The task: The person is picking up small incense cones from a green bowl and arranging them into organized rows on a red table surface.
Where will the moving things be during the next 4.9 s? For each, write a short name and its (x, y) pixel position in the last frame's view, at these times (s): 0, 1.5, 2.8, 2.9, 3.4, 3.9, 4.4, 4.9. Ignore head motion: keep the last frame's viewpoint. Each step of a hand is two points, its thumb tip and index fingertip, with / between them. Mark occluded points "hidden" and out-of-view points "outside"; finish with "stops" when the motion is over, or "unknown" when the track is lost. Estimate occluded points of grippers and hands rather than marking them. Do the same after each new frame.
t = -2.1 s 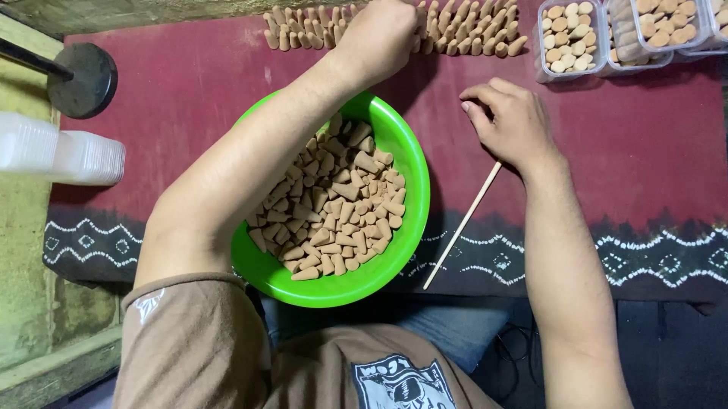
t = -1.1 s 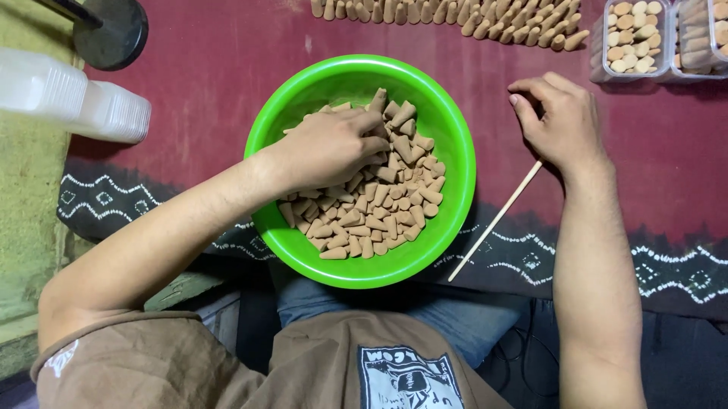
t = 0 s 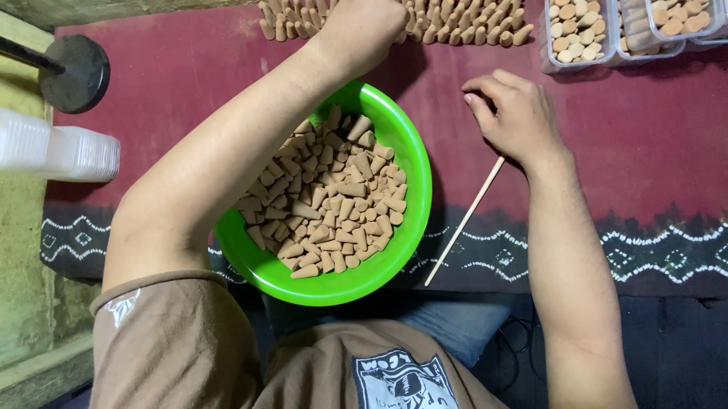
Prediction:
small tan incense cone: hidden hidden hidden hidden hidden (386, 79) (378, 35) (378, 36)
left hand: (377, 33)/(378, 41) (348, 161)/(350, 162) (381, 32)/(380, 33) unknown

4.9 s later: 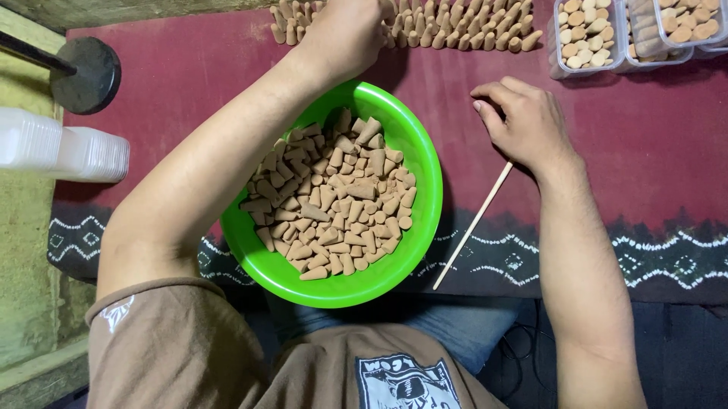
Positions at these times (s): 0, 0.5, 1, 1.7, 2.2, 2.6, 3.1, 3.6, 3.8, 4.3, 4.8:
small tan incense cone: hidden hidden hidden (371, 41) (381, 41) (381, 40) (386, 41) hidden hidden hidden hidden
left hand: (374, 36)/(382, 40) (346, 138)/(336, 138) (337, 152)/(337, 143) (352, 37)/(370, 47) (358, 37)/(375, 46) (368, 38)/(381, 46) (372, 43)/(369, 47) (356, 76)/(351, 85) (336, 144)/(330, 131) (277, 100)/(275, 83) (254, 99)/(275, 92)
right hand: (480, 103)/(474, 94) (478, 101)/(474, 92) (480, 101)/(474, 91) (481, 103)/(475, 94) (481, 103)/(475, 94) (481, 102)/(476, 93) (481, 104)/(477, 93) (481, 102)/(475, 93) (480, 99)/(475, 91) (488, 94)/(483, 89) (304, 223)/(285, 211)

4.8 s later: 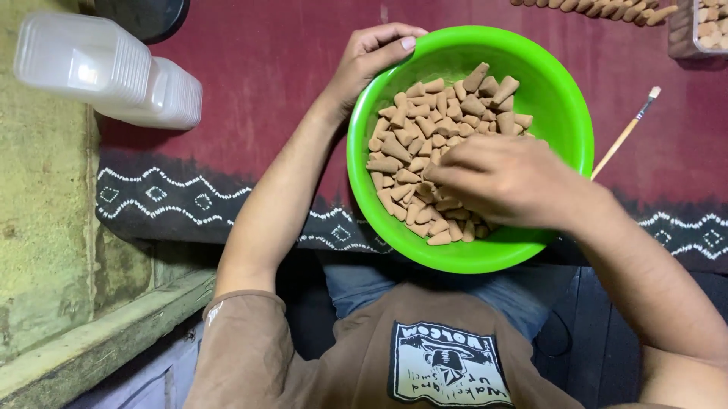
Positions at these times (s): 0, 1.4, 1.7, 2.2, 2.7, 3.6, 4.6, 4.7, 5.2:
small tan incense cone: hidden (494, 57) outside outside hidden hidden hidden hidden hidden
right hand: (449, 184)/(436, 169) (514, 70)/(502, 57) outside outside (430, 143)/(412, 137) outside (448, 87)/(427, 79) (431, 119)/(397, 100) (444, 136)/(408, 123)

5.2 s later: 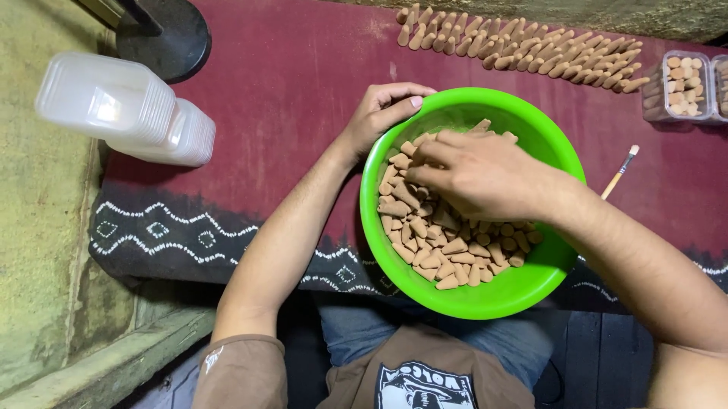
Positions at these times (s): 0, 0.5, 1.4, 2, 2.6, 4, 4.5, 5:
left hand: (425, 96)/(442, 89) (426, 97)/(444, 89) (421, 97)/(438, 92) (423, 94)/(438, 84) (422, 93)/(439, 82) (392, 74)/(412, 70) (399, 76)/(417, 73) (400, 77)/(415, 72)
right hand: (455, 187)/(421, 174) (463, 177)/(428, 176) (487, 67)/(476, 53) (473, 119)/(463, 107) (467, 165)/(434, 142) (442, 147)/(433, 143) (428, 152)/(424, 155) (475, 60)/(469, 54)

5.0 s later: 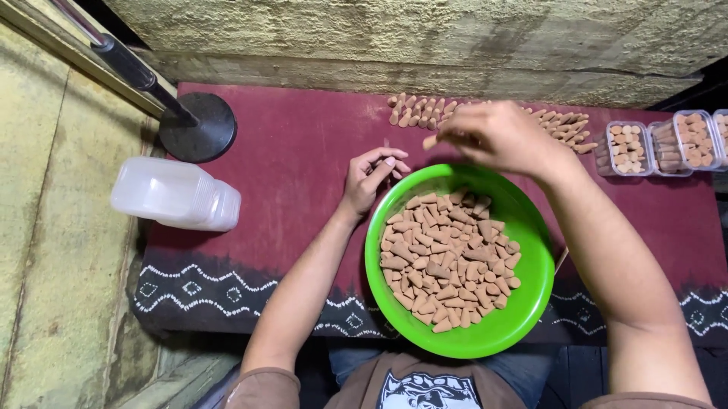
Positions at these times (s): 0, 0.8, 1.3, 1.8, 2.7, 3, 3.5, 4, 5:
left hand: (394, 159)/(407, 153) (396, 159)/(408, 153) (396, 161)/(409, 155) (399, 163)/(411, 156) (397, 160)/(409, 155) (383, 153)/(394, 149) (381, 152)/(392, 151) (437, 201)/(441, 192) (425, 204)/(421, 199)
right hand: (453, 149)/(447, 144) (440, 130)/(449, 132) (422, 228)/(411, 217) (419, 239)/(408, 223) (415, 222)/(410, 210) (437, 134)/(435, 126) (435, 131)/(433, 124) (545, 170)/(542, 165) (571, 176)/(568, 171)

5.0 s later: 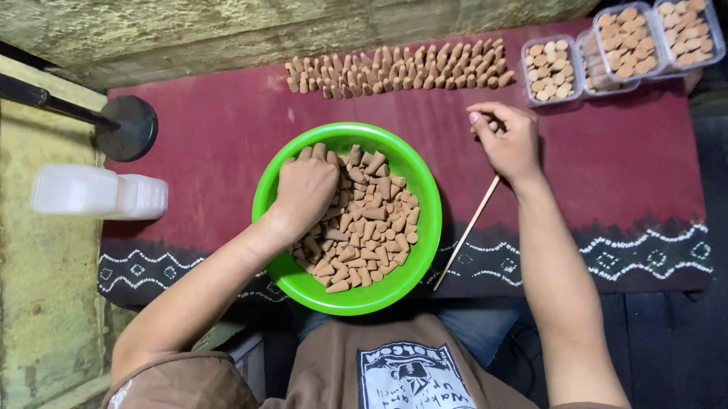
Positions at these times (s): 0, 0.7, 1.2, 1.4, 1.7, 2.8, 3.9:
small tan incense cone: hidden (314, 117) (320, 94) (321, 94) (320, 94) hidden hidden
left hand: (328, 169)/(326, 164) (301, 133)/(311, 119) (308, 90)/(314, 92) (306, 93)/(311, 92) (302, 88)/(310, 89) (321, 181)/(326, 173) (314, 102)/(312, 98)

